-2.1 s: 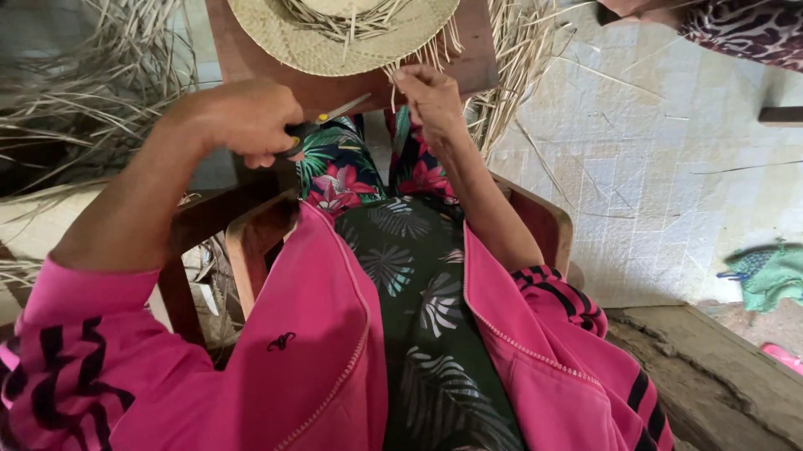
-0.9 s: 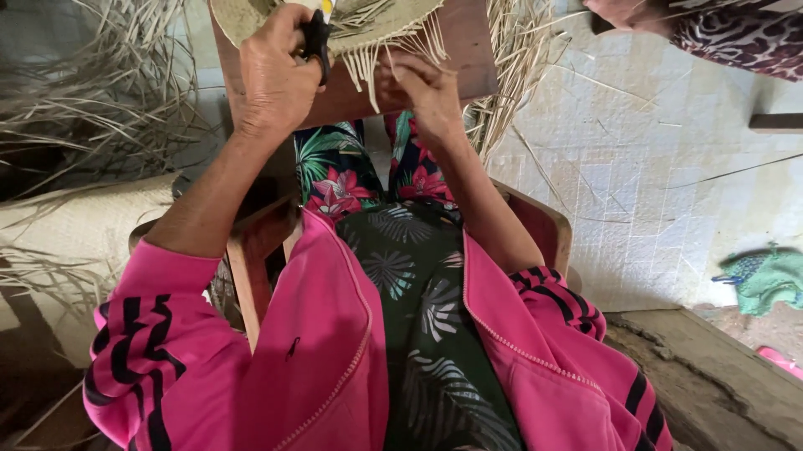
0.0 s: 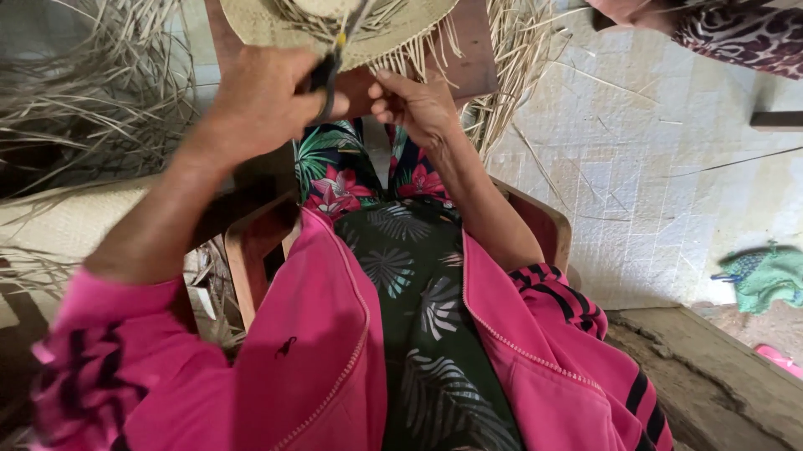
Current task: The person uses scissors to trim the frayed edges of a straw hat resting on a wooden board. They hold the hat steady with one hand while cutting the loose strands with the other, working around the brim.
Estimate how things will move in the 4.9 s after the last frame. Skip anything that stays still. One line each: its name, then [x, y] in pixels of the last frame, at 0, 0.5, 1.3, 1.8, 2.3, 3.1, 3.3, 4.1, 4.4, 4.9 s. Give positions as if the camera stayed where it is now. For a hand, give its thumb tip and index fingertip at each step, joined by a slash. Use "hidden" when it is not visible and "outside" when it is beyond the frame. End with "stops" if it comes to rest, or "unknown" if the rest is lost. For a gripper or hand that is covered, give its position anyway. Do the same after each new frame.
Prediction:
black-handled scissors: [336, 50] [313, 107] [317, 91] [314, 102] [317, 97] [320, 98] [322, 94] [327, 98] [324, 97] [330, 100]
left hand: [343, 105]/[307, 103] [307, 147]/[283, 154] [307, 121]/[285, 131] [299, 135]/[282, 146] [308, 131]/[284, 142] [309, 132]/[289, 140] [311, 128]/[289, 137] [317, 131]/[295, 142] [316, 129]/[292, 138] [324, 133]/[287, 144]
right hand: [378, 76]/[373, 85] [379, 76]/[373, 83] [377, 78]/[372, 86] [381, 77]/[383, 89] [380, 79]/[420, 63] [376, 78]/[380, 91] [379, 79]/[383, 95] [383, 82]/[382, 86] [383, 79]/[381, 91] [388, 78]/[384, 96]

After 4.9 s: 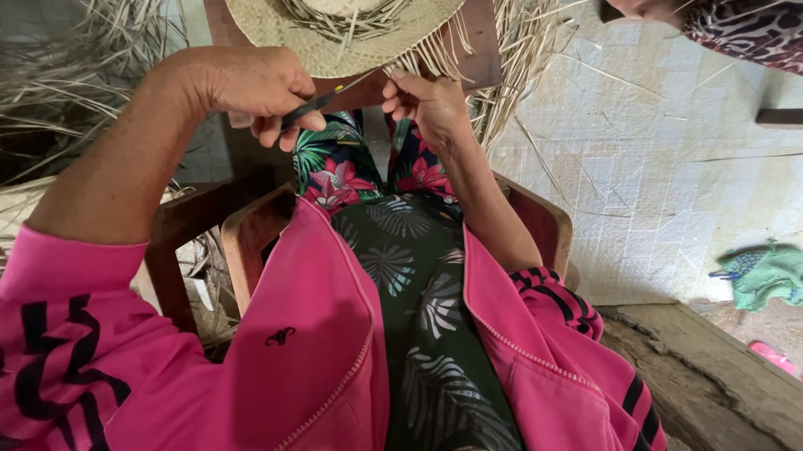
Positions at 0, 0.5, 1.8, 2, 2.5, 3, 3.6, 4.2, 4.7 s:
black-handled scissors: [333, 94] [340, 88] [335, 95] [324, 98] [329, 97] [342, 88] [347, 103] [355, 93] [324, 99]
left hand: [326, 128]/[288, 139] [330, 118]/[306, 130] [316, 127]/[303, 140] [312, 135]/[286, 142] [318, 134]/[296, 141] [335, 120]/[312, 129] [343, 137]/[323, 140] [341, 122]/[331, 130] [311, 142]/[294, 152]
right hand: [392, 72]/[387, 90] [389, 78]/[386, 85] [383, 82]/[381, 98] [382, 83]/[380, 96] [385, 82]/[382, 96] [384, 83]/[379, 102] [402, 65]/[399, 94] [403, 90]/[393, 99] [388, 70]/[386, 72]

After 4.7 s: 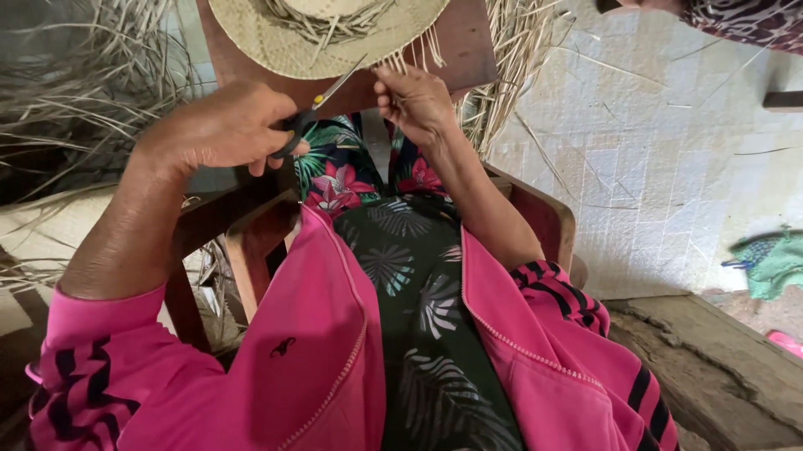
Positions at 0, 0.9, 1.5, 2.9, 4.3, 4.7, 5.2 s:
black-handled scissors: [315, 104] [316, 108] [319, 102] [320, 105] [318, 108] [324, 102] [329, 95]
left hand: [304, 147]/[287, 158] [306, 147]/[287, 154] [312, 140]/[291, 149] [310, 142]/[291, 150] [307, 145]/[279, 151] [313, 133]/[292, 149] [321, 132]/[295, 142]
right hand: [379, 72]/[378, 75] [379, 74]/[379, 77] [379, 77]/[381, 83] [377, 78]/[387, 90] [373, 82]/[377, 95] [372, 82]/[373, 95] [384, 69]/[402, 98]

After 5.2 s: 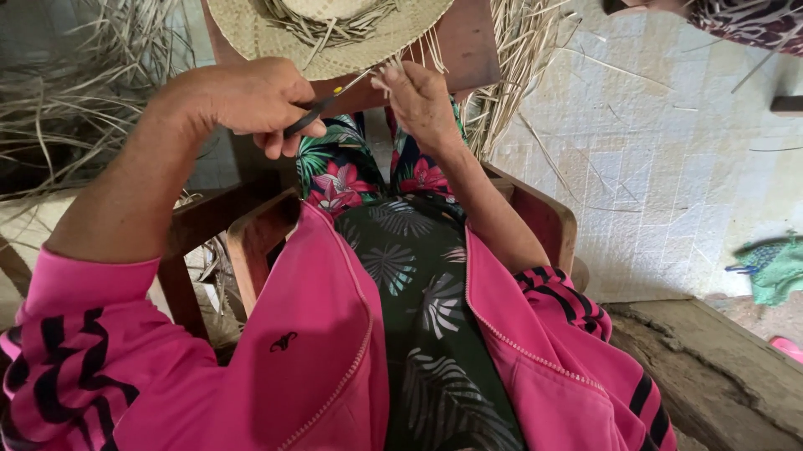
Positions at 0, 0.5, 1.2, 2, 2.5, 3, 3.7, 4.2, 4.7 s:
black-handled scissors: [331, 96] [328, 101] [332, 102] [336, 101] [336, 101] [344, 93] [335, 96] [319, 111] [344, 43]
left hand: [322, 133]/[297, 142] [312, 136]/[297, 151] [322, 138]/[297, 145] [328, 137]/[294, 146] [326, 136]/[297, 144] [331, 126]/[313, 138] [315, 126]/[309, 140] [303, 151]/[303, 153] [328, 75]/[327, 49]
right hand: [386, 71]/[404, 99] [388, 73]/[408, 97] [385, 82]/[413, 102] [389, 82]/[420, 98] [389, 81]/[415, 102] [389, 84]/[414, 101] [444, 45]/[437, 63] [397, 52]/[406, 54] [386, 64]/[388, 71]

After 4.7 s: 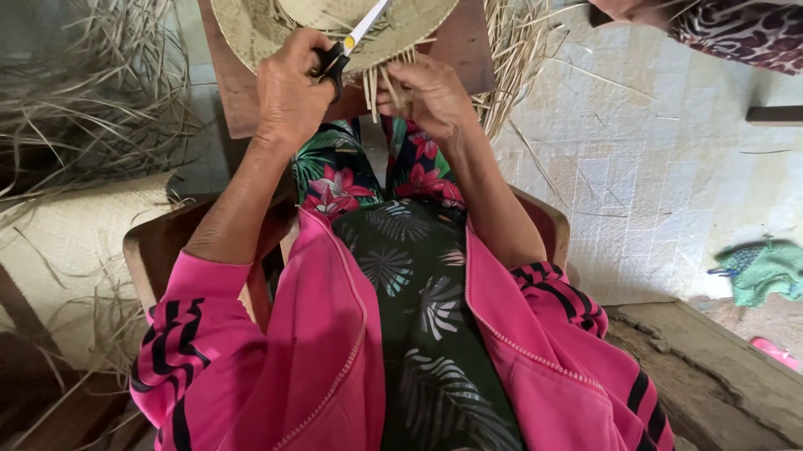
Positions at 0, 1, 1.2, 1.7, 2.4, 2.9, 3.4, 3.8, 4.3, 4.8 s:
black-handled scissors: [345, 48] [319, 90] [311, 125] [310, 118] [314, 110] [318, 103] [314, 101] [318, 100] [310, 117] [313, 109]
left hand: [328, 78]/[328, 53] [317, 140]/[293, 135] [306, 168]/[282, 180] [306, 158]/[277, 169] [305, 148]/[280, 152] [307, 135]/[287, 145] [301, 137]/[283, 145] [296, 129]/[291, 144] [301, 155]/[268, 164] [307, 147]/[283, 155]
right hand: [386, 68]/[387, 76] [367, 85]/[385, 99] [368, 83]/[388, 92] [362, 88]/[363, 93] [361, 90]/[367, 98] [367, 92]/[368, 104] [376, 77]/[365, 90] [372, 78]/[370, 97] [371, 80]/[368, 92] [368, 79]/[363, 93]

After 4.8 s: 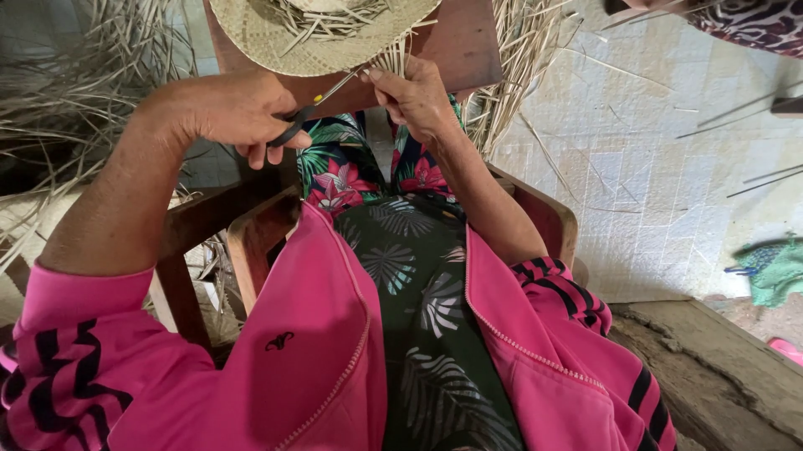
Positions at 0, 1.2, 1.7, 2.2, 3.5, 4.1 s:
left hand: [308, 141]/[284, 149] [301, 140]/[279, 147] [284, 133]/[287, 155] [306, 125]/[302, 139] [313, 136]/[295, 146] [299, 138]/[302, 140]
right hand: [371, 71]/[366, 85] [370, 72]/[380, 99] [371, 71]/[371, 92] [372, 75]/[374, 95] [375, 61]/[389, 83] [378, 58]/[398, 90]

